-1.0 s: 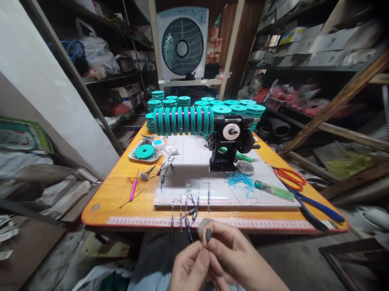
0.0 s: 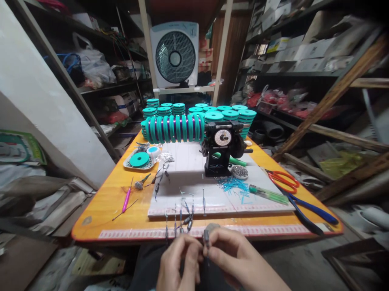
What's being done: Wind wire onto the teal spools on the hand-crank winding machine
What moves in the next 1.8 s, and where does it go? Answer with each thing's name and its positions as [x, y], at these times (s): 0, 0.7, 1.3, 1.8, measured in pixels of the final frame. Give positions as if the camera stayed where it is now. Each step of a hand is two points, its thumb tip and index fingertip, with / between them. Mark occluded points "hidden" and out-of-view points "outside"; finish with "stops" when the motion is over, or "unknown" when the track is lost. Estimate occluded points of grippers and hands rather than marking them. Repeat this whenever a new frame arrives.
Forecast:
fishing line rig with dark sinker: [206, 238] [210, 218] [206, 243] [210, 242]
right hand: [207, 253]/[208, 254] [215, 160]/[202, 167] [204, 157]/[212, 174] [205, 158]/[214, 174]

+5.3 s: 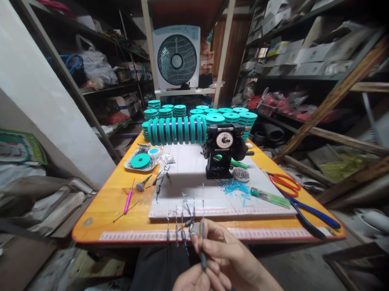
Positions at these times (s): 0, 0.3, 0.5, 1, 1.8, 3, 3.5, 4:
fishing line rig with dark sinker: [203, 257] [207, 226] [208, 233] [204, 220] [205, 229] [197, 222] [204, 219] [202, 206]
right hand: [203, 246]/[204, 245] [207, 239]/[211, 243] [216, 230]/[219, 238] [207, 156]/[213, 172] [206, 160]/[208, 176] [200, 203]/[200, 207] [205, 208]/[205, 212] [216, 155]/[202, 165]

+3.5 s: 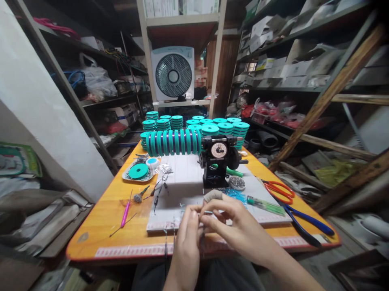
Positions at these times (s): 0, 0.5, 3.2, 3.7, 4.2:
row of teal spools on a spindle: [173, 142] [173, 142] [173, 142] [182, 142] [175, 148]
fishing line rig with dark sinker: [202, 230] [199, 216] [201, 232] stops
left hand: [199, 210]/[205, 205] [207, 188]/[215, 198] [147, 238]/[160, 229] [185, 126]/[182, 131] [188, 123]/[181, 135]
right hand: [201, 218]/[202, 223] [210, 166]/[198, 176] unknown

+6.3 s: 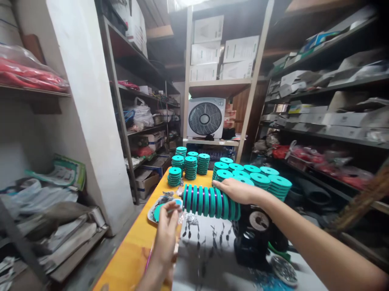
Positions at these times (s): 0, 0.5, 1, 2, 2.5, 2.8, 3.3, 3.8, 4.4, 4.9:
row of teal spools on a spindle: [210, 202] [208, 203] [209, 202] [202, 201] [203, 204] [202, 205] [198, 200] [205, 198] [207, 199] [208, 199]
left hand: [177, 207]/[175, 202] [179, 213]/[181, 212] [180, 197]/[183, 193] [197, 181]/[205, 182] [193, 177]/[200, 179] [192, 180]/[200, 181] stops
right hand: [214, 182]/[226, 196] [212, 181]/[217, 192] unknown

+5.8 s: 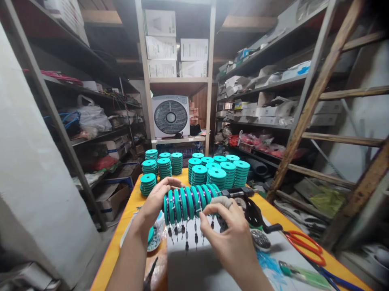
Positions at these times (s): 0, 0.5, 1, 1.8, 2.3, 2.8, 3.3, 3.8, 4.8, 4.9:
left hand: [175, 186]/[180, 185] [174, 188]/[179, 185] [172, 189]/[179, 185] [167, 177]/[174, 179] [182, 187]/[188, 190] [184, 229]/[186, 190] [182, 218]/[181, 192] [181, 218]/[181, 195] unknown
right hand: [207, 214]/[207, 218] [204, 228]/[197, 224] [195, 222]/[192, 222] [204, 177]/[214, 192] [216, 181]/[206, 174] [210, 186]/[201, 188] [273, 252]/[267, 249] [247, 265]/[245, 268] [190, 206]/[190, 205] [189, 206]/[189, 205]

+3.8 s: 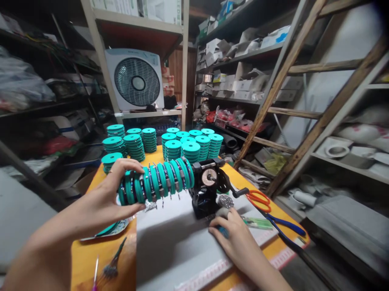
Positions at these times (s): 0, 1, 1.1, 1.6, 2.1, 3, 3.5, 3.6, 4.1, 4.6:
row of teal spools on a spindle: [157, 181] [149, 184] [147, 185] [147, 184] [145, 184] [145, 184] [148, 181] [148, 182] [151, 180] hidden
right hand: [213, 226]/[211, 229] [149, 187]/[146, 186] [148, 186]/[146, 186] [147, 188]/[144, 191] [149, 191]/[151, 196] [149, 189]/[154, 186] [152, 190]/[148, 201] [153, 194]/[142, 204] [155, 205]/[132, 202] [224, 213]/[218, 211]

